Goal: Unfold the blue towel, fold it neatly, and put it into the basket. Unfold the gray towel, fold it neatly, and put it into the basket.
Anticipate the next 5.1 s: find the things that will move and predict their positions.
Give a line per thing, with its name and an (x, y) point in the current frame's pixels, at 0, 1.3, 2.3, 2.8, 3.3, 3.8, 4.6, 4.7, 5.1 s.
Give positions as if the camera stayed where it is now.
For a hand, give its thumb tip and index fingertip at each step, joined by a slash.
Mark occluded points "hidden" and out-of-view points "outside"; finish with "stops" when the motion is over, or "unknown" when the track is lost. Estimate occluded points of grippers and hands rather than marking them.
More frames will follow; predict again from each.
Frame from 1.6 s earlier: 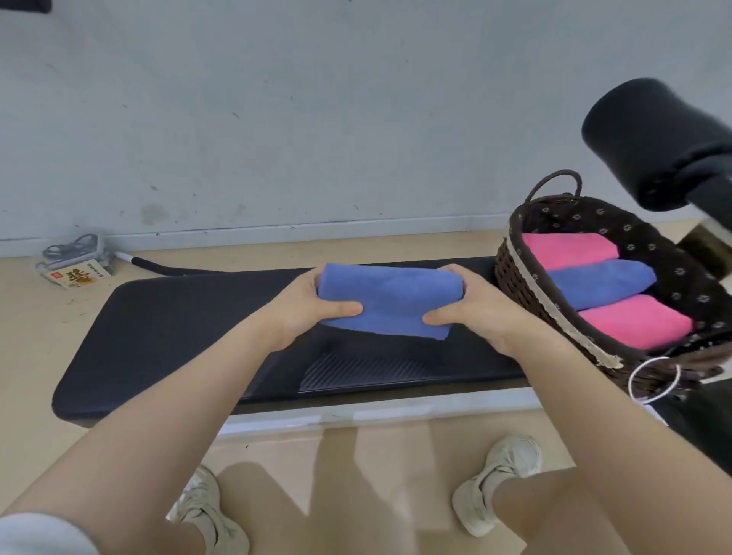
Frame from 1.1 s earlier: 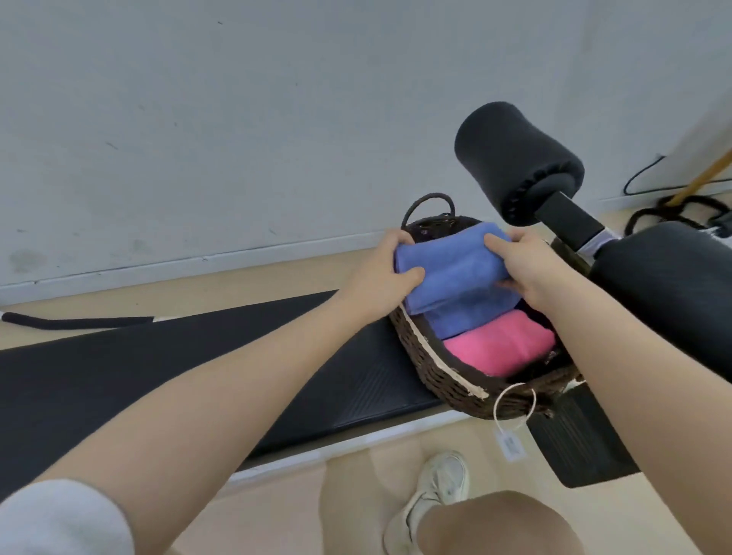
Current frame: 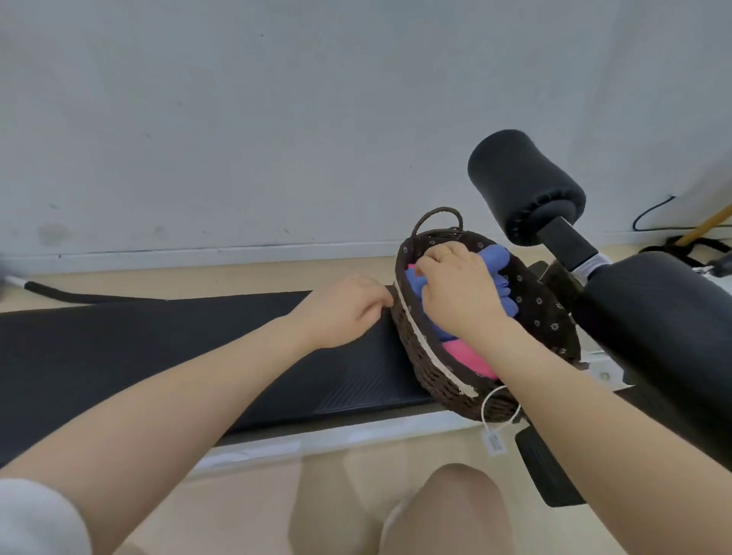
blue towel: (486, 263) hidden hidden hidden hidden hidden (447, 268) stops

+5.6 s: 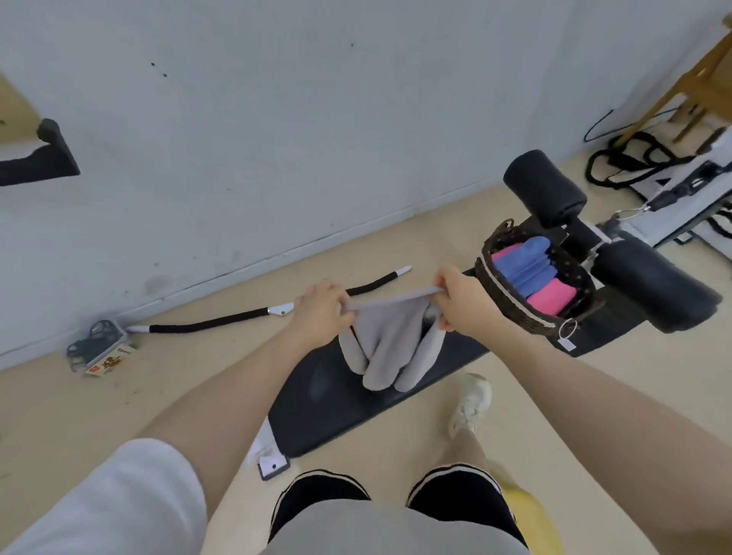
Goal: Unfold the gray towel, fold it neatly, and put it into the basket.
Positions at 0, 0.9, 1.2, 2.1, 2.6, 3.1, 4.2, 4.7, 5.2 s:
gray towel: (391, 338) (394, 323) (404, 351) (394, 388) (388, 397) (366, 403) (355, 397) (348, 388) (367, 390)
left hand: (352, 310)/(346, 313) (374, 335)/(367, 338) (382, 376)/(374, 377) (338, 387)/(329, 386) (316, 423)/(319, 417) (288, 451)/(298, 442) (302, 404)/(269, 398) (396, 372)/(389, 351) (418, 358)/(404, 349)
right hand: (442, 295)/(438, 292) (430, 311)/(434, 312) (440, 355)/(448, 354) (326, 375)/(305, 382) (322, 386)/(321, 384) (268, 362)/(256, 367) (270, 374)/(254, 360) (409, 362)/(396, 355) (444, 354)/(448, 356)

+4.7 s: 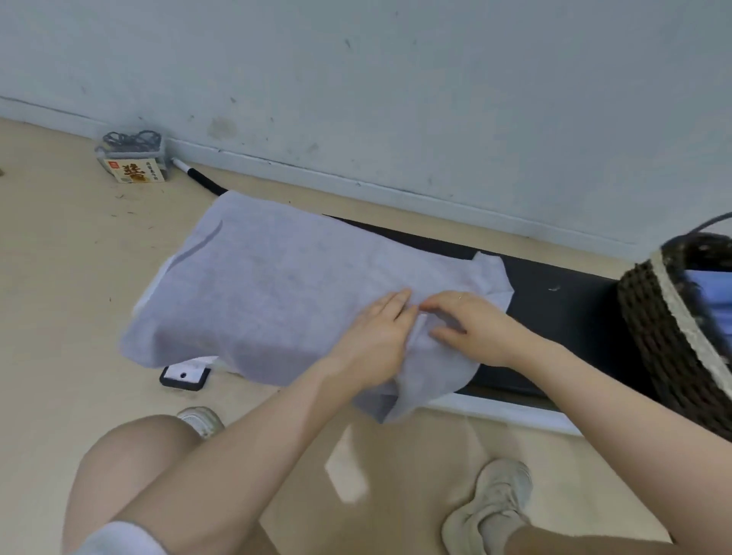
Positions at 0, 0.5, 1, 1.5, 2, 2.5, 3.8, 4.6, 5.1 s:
gray towel: (315, 298) (336, 306) (349, 293) (417, 317) (402, 292) (399, 309) (331, 326) (459, 304) (490, 315)
left hand: (402, 327)/(412, 293) (453, 329)/(437, 309) (478, 278)/(484, 256) (490, 242)/(481, 243) (508, 269)/(491, 259) (388, 284)/(360, 247) (209, 303)/(197, 293) (527, 347)/(516, 343) (572, 343)/(570, 338)
right hand: (433, 328)/(419, 308) (504, 350)/(512, 358) (549, 304)/(531, 284) (584, 270)/(569, 267) (515, 281)/(504, 254) (503, 297)/(528, 276) (248, 229)/(251, 237) (525, 252)/(514, 215) (585, 291)/(572, 280)

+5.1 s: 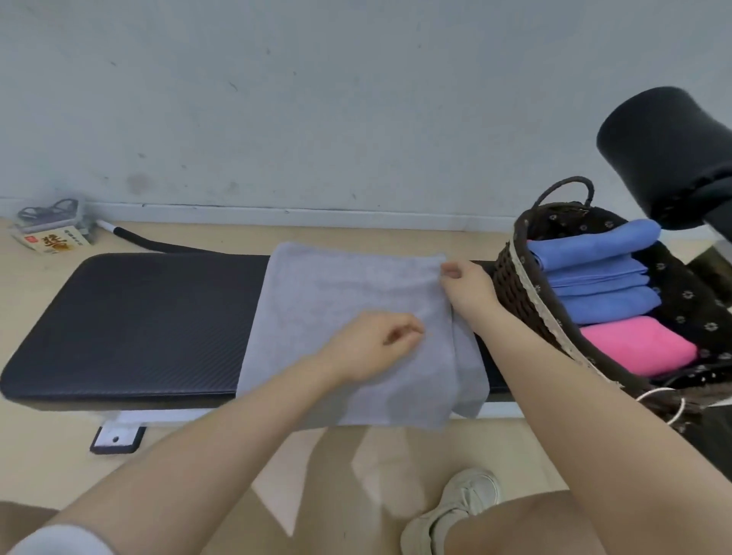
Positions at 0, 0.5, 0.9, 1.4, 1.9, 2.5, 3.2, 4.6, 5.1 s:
gray towel: (360, 320) (363, 345) (366, 341) (370, 344) (373, 336) (376, 334) (379, 336) (381, 339) (369, 334)
left hand: (417, 333)/(423, 328) (330, 250)/(335, 234) (325, 241)/(303, 252) (300, 237)/(289, 222) (289, 320)/(281, 341) (302, 374)/(310, 375) (316, 385)/(310, 396) (281, 415)/(284, 410) (249, 402)/(263, 398)
right hand: (451, 278)/(445, 269) (432, 266)/(434, 269) (452, 248)/(457, 250) (450, 239)/(441, 248) (455, 352)/(462, 360) (483, 335)/(481, 343) (491, 346)/(497, 359) (499, 375)/(504, 394) (497, 350)/(496, 358)

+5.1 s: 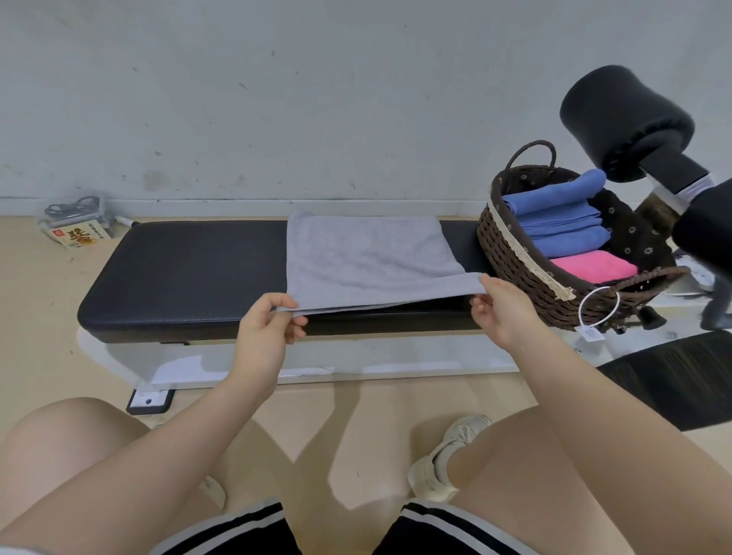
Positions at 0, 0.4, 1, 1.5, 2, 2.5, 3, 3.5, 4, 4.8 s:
gray towel: (375, 262) (368, 237) (349, 80) (350, 215) (344, 262) (356, 274) (354, 262) (354, 268) stops
left hand: (284, 314)/(296, 306) (252, 210)/(255, 195) outside (263, 218)/(273, 228) (256, 299)/(260, 298) (265, 261)/(265, 272) (276, 220)/(274, 234) (271, 233)/(265, 221) (319, 257)/(303, 230) (370, 282)/(365, 241)
right hand: (479, 277)/(478, 282) (491, 186)/(489, 186) (481, 11)/outside (441, 219)/(434, 215) (439, 300)/(432, 297) (454, 270)/(451, 277) (423, 229)/(421, 233) (423, 225)/(424, 233) (329, 261)/(332, 239) (410, 258)/(432, 259)

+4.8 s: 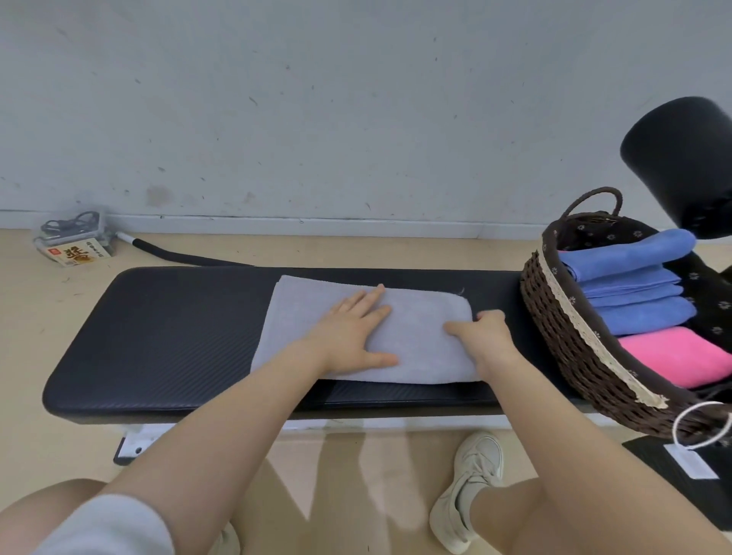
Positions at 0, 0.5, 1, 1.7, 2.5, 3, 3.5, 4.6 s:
gray towel: (372, 332) (382, 332) (347, 322) (340, 330) (383, 334) (365, 340) (346, 338) (561, 317)
left hand: (396, 356)/(390, 300) (380, 310)/(387, 285) (294, 305)/(300, 284) (313, 316)/(312, 306) (392, 363)/(373, 296) (344, 321)/(363, 314) (340, 311)/(337, 274) (526, 319)/(534, 290)
right hand: (443, 324)/(468, 321) (419, 290)/(413, 284) (303, 313)/(302, 305) (329, 358)/(367, 291) (398, 330)/(407, 320) (349, 317)/(354, 326) (344, 348)/(349, 314) (632, 268)/(619, 242)

